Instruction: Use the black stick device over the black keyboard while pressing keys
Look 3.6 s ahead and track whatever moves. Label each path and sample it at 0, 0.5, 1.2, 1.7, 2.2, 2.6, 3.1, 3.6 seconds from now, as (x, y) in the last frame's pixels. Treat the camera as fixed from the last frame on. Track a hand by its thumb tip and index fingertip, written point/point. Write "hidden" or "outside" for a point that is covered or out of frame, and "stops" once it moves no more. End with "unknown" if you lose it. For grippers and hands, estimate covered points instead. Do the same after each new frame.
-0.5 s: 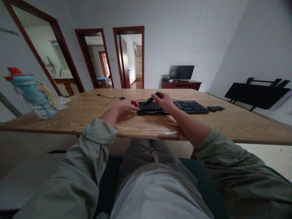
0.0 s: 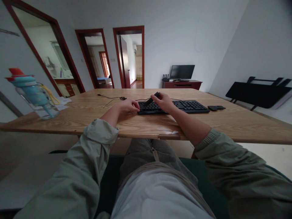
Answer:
black stick tool: (153, 99) (153, 100) (154, 102) (152, 102) (154, 97) (149, 95) (140, 92) (131, 90)
left hand: (139, 112)/(138, 111) (138, 113)/(138, 112) (139, 112)/(136, 110) (141, 112)/(141, 106) (151, 106)/(151, 102) (153, 100)/(149, 104) (146, 92)/(144, 100) (145, 88)/(142, 98)
right hand: (151, 96)/(155, 101) (149, 101)/(152, 102) (153, 101)/(154, 102) (152, 103)/(150, 101) (152, 101)/(149, 99) (153, 100)/(151, 100) (154, 100)/(156, 104) (151, 104)/(152, 106)

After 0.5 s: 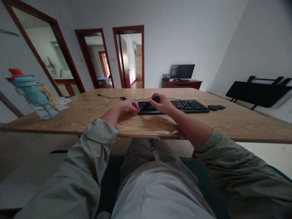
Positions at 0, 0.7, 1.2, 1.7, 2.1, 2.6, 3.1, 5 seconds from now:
black stick tool: (153, 100) (154, 102) (153, 101) (154, 97) (149, 94) (140, 92) (131, 90) (124, 88)
left hand: (138, 113)/(138, 111) (139, 112)/(136, 110) (141, 112)/(141, 106) (151, 105)/(151, 101) (153, 100)/(149, 104) (146, 92)/(144, 100) (145, 88)/(142, 98) (129, 90)/(126, 96)
right hand: (149, 101)/(152, 102) (153, 101)/(154, 102) (152, 102)/(150, 101) (152, 101)/(150, 99) (153, 99)/(151, 100) (154, 100)/(156, 104) (151, 104)/(152, 106) (224, 106)/(226, 108)

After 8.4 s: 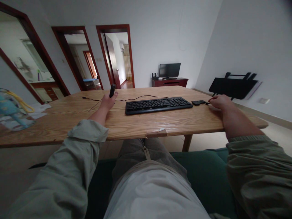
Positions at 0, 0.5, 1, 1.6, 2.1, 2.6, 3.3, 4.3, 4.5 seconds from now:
black stick tool: (112, 91) (112, 91) (121, 86) (162, 84) hidden hidden (167, 89) (168, 93) (168, 93)
black wired keyboard: (158, 105) (158, 105) (158, 105) (158, 105) (158, 105) (151, 106) (148, 106) stops
right hand: (210, 102)/(209, 102) (210, 102)/(209, 102) (184, 87)/(183, 87) (161, 82)/(161, 85) unknown

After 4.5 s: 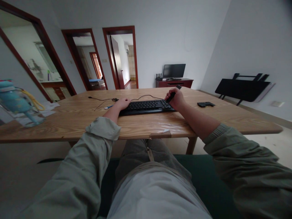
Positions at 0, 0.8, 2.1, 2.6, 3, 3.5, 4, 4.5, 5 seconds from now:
black stick tool: (173, 94) (173, 92) (177, 95) (176, 92) (167, 92) (168, 91) (168, 91) (167, 90) (169, 88)
left hand: (131, 100)/(129, 102) (161, 108)/(162, 107) (161, 109)/(163, 109) (168, 109)/(164, 105) (163, 110)/(159, 107) (152, 97)/(148, 103) (153, 98)/(150, 103) (154, 100)/(151, 104) (156, 104)/(153, 105)
right hand: (170, 90)/(173, 93) (169, 92)/(170, 93) (171, 102)/(171, 101) (169, 98)/(170, 95) (161, 96)/(163, 97) (161, 94)/(163, 97) (162, 92)/(163, 97) (160, 93)/(162, 98) (161, 91)/(164, 95)

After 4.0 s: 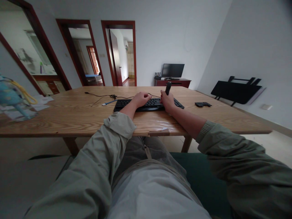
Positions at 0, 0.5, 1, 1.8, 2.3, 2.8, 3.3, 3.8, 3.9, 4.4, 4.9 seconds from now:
black stick tool: (167, 89) (166, 88) (168, 86) (172, 88) (174, 88) (172, 90) (170, 90) (165, 90) (164, 90) (159, 92) (174, 86)
left hand: (152, 96)/(148, 101) (153, 98)/(149, 103) (154, 102)/(151, 103) stops
right hand: (161, 90)/(162, 95) (159, 92)/(161, 97) (160, 90)/(163, 94) (166, 87)/(165, 93) (167, 86)/(167, 95) (165, 88)/(165, 98) (161, 90)/(163, 97) (156, 92)/(159, 98) (157, 92)/(159, 98) (153, 94)/(156, 101) (167, 82)/(167, 91)

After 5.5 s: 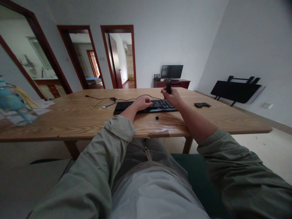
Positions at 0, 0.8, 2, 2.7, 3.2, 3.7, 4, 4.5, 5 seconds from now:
black stick tool: (168, 88) (159, 104) (211, 100) (208, 101) (210, 100) (208, 101) (207, 102) stops
small black keycap: (157, 118) (158, 115) hidden (204, 109) stops
left hand: (153, 104)/(150, 105) (136, 99)/(134, 101) (133, 100)/(131, 103) stops
right hand: (160, 90)/(163, 93) (157, 113)/(157, 112) (206, 105)/(208, 107) (204, 107)/(206, 108) (205, 108)/(205, 106) unknown

